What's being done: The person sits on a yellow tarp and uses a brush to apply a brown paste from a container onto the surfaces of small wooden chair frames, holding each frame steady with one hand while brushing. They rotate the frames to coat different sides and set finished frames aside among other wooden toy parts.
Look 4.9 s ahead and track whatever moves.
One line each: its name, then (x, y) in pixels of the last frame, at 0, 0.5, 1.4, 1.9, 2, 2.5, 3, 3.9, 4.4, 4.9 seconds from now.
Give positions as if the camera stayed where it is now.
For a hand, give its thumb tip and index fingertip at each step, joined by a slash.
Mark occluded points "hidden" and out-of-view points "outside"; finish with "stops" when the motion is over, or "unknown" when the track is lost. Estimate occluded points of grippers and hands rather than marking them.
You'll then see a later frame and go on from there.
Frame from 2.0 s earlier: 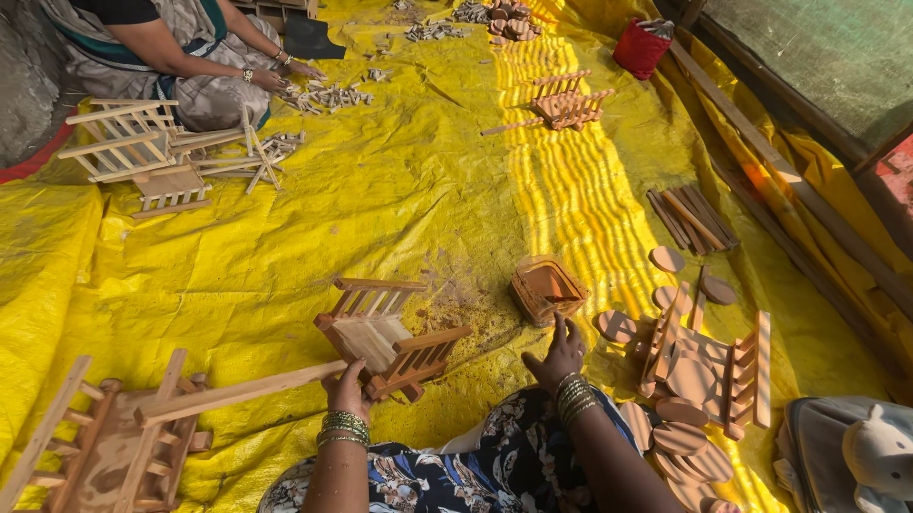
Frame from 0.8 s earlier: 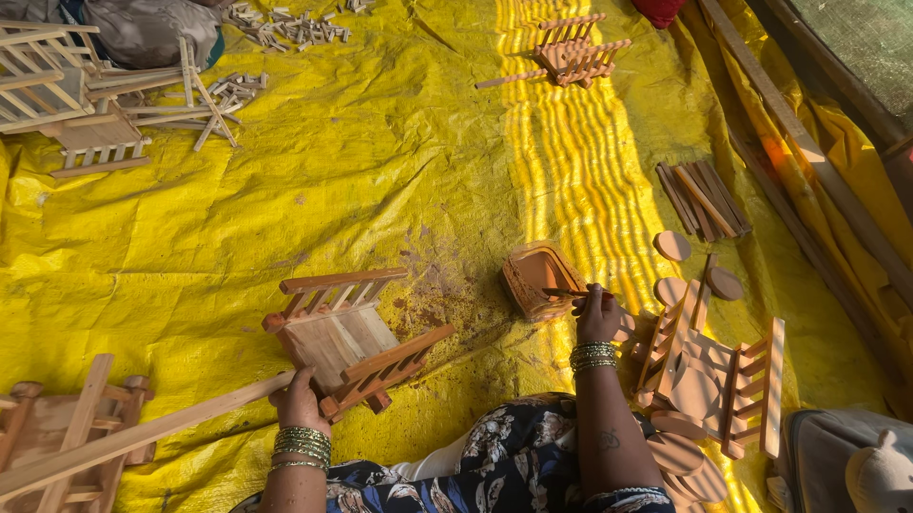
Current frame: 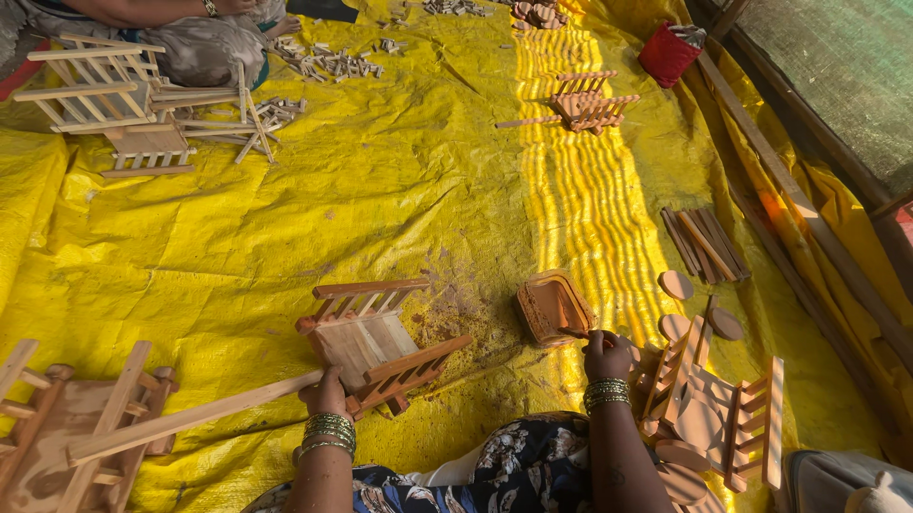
wooden toy cart frame with long pole: (367, 346) (366, 345) (362, 340) (374, 336) (378, 337) (391, 371) (392, 378) (390, 375) (386, 375) (383, 378)
paintbrush with red-orange handle: (579, 333) (583, 337) (581, 344) (571, 322) (536, 319) (439, 328) (464, 340) (449, 334) (474, 330) (475, 336)
left hand: (338, 362)/(309, 376) (339, 364)/(310, 375) (344, 368)/(303, 364) (365, 364)/(328, 361) (366, 365)/(331, 363) (357, 393)/(338, 378) (354, 392)/(337, 384) (354, 391)/(332, 389) (349, 392)/(328, 383) (344, 393)/(326, 383)
right hand: (597, 329)/(592, 333) (600, 336)/(595, 340) (590, 360)/(589, 351) (608, 330)/(592, 326) (579, 325)/(559, 323) (481, 321)/(464, 326) (481, 364)/(474, 356) (468, 351)/(460, 343) (490, 343)/(482, 336) (493, 347)/(484, 339)

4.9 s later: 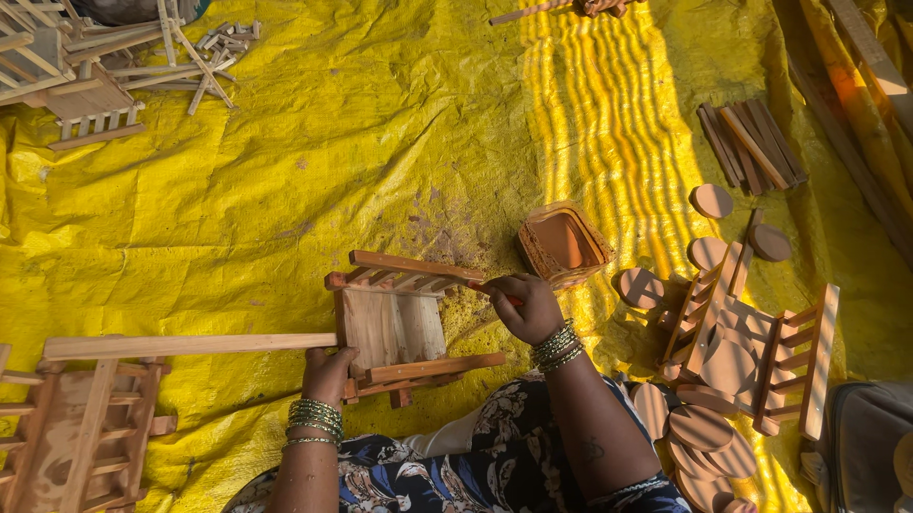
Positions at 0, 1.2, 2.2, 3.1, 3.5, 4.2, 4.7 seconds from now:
wooden toy cart frame with long pole: (392, 328) (395, 328) (391, 328) (396, 326) (401, 324) (407, 318) (413, 308)
paintbrush with red-orange handle: (475, 286) (436, 300) (467, 275) (493, 273) (492, 274) (499, 275) (424, 282)
left hand: (354, 347)/(336, 337) (351, 347)/(335, 353) (350, 346)/(336, 353) (358, 343)/(334, 356) (362, 342)/(337, 354) (371, 336)/(352, 350) (371, 313)/(370, 333)
right hand: (497, 294)/(488, 286) (448, 304)/(445, 297) (502, 273)/(489, 274) (510, 268)/(505, 267) (507, 275)/(504, 272) (513, 276)/(509, 273) (441, 275)/(438, 273)

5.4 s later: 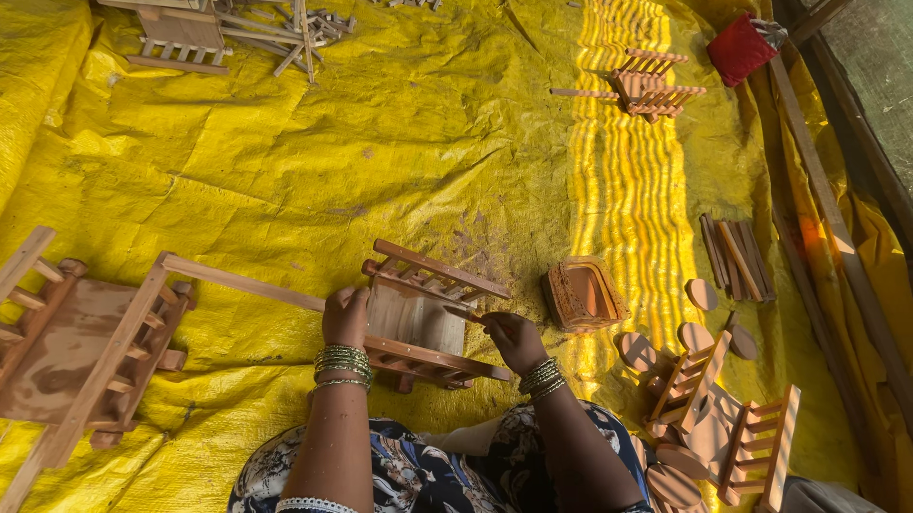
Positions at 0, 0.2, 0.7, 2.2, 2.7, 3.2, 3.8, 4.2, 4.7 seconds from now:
paintbrush with red-orange handle: (474, 318) (466, 318) (454, 322) (437, 306) (437, 295) (409, 299) (409, 295) (415, 292) (412, 285)
left hand: (365, 286)/(355, 286) (372, 293)/(358, 290) (370, 297)/(353, 292) (385, 293)/(371, 286) (393, 292)/(379, 284) (391, 289)/(377, 283) (366, 279)/(359, 277) stops
right hand: (486, 323)/(481, 315) (479, 329)/(475, 321) (465, 329)/(460, 320) (446, 324)/(443, 311) (443, 316)/(443, 303) (414, 316)/(412, 302) (426, 313)/(420, 299) (422, 325)/(423, 302) (418, 314)/(415, 289)

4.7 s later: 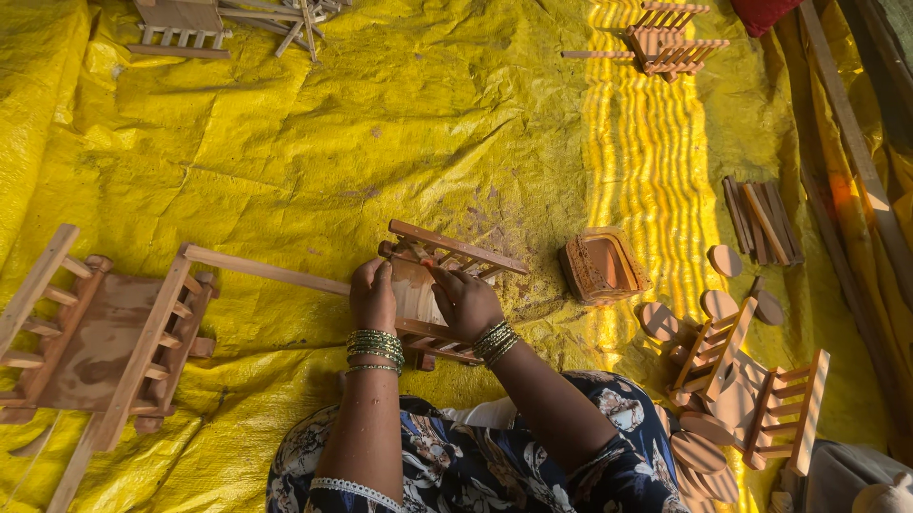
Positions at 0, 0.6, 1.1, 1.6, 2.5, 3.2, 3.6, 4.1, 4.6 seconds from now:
paintbrush with red-orange handle: (429, 264) (433, 266) (444, 279) (453, 288) (447, 271) (433, 284) (468, 289) (453, 295) (450, 282)
right hand: (437, 292)/(433, 268) (445, 301)/(443, 276) (457, 311)/(455, 293) (463, 321)/(463, 298) (460, 306)/(454, 284) (444, 310)/(440, 292) (475, 320)/(474, 301) (457, 320)/(454, 303) (451, 314)/(451, 293)

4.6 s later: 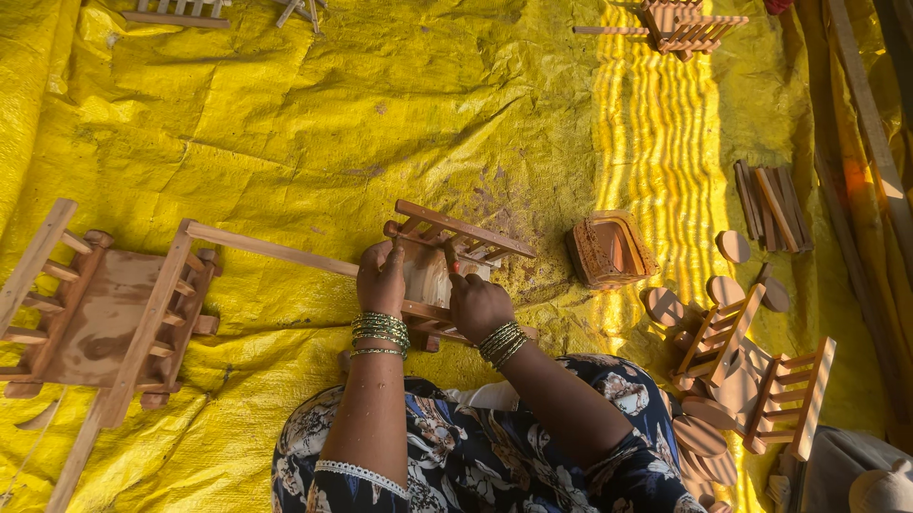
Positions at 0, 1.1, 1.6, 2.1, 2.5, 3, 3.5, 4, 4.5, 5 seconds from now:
paintbrush with red-orange handle: (454, 264) (459, 271) (451, 276) (471, 269) (477, 273) (487, 286) (472, 278) (459, 266) (469, 258) (463, 259)
left hand: (397, 248)/(389, 242) (384, 253)/(376, 249) (370, 259)/(360, 254) (358, 263)/(351, 257) (363, 265)/(354, 259) (373, 262)/(363, 257) (384, 261)/(373, 256) (400, 259)/(386, 254) (423, 253)/(410, 250) (430, 250)/(418, 247)
right hand: (455, 296)/(455, 275) (477, 308)/(465, 279) (463, 308)/(454, 291) (485, 311)/(476, 290) (485, 305)/(479, 288) (489, 304)/(488, 287) (491, 310)/(487, 294) (481, 304)/(467, 287) (476, 294)/(464, 279) (473, 292)/(463, 279)

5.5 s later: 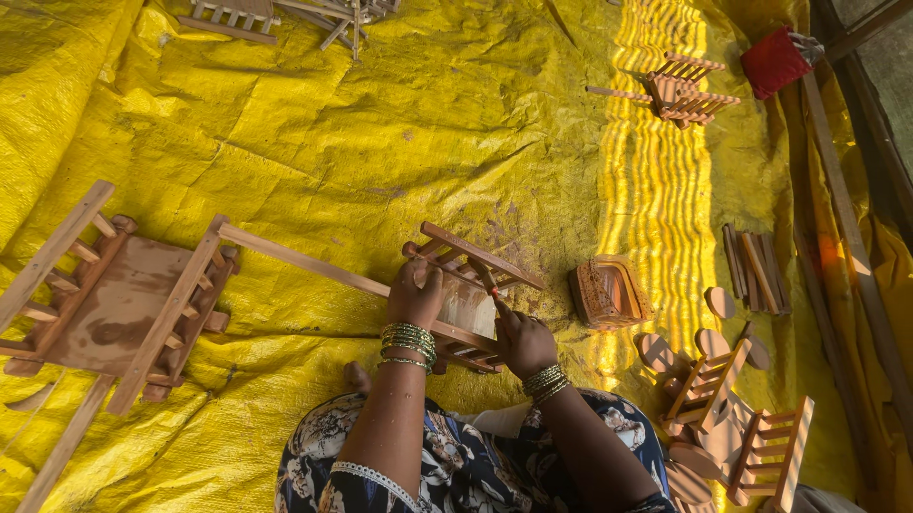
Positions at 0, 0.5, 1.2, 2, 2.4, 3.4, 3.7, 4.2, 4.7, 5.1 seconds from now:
wooden toy cart frame with long pole: (459, 302) (448, 297) (449, 292) (446, 293) (435, 296) (430, 299) stops
paintbrush with red-orange handle: (494, 291) (473, 290) (461, 282) (490, 285) (482, 291) (493, 300) (479, 313) (476, 308) (487, 298) (479, 295)
left hand: (437, 269)/(423, 264) (426, 263)/(414, 257) (430, 253)/(416, 249) (419, 259)/(408, 253) (406, 267)/(394, 261) (394, 273)/(383, 267) (393, 273)/(384, 267) (395, 273)/(384, 267) (397, 277)/(384, 271) (392, 281)/(379, 273)
right hand: (498, 323)/(498, 298) (472, 326)/(475, 302) (467, 307)/(466, 289) (493, 311)/(494, 293) (487, 313)/(489, 298) (501, 321)/(501, 308) (493, 333)/(491, 320) (487, 326)/(483, 314) (499, 316)/(495, 307) (487, 309)/(483, 301)

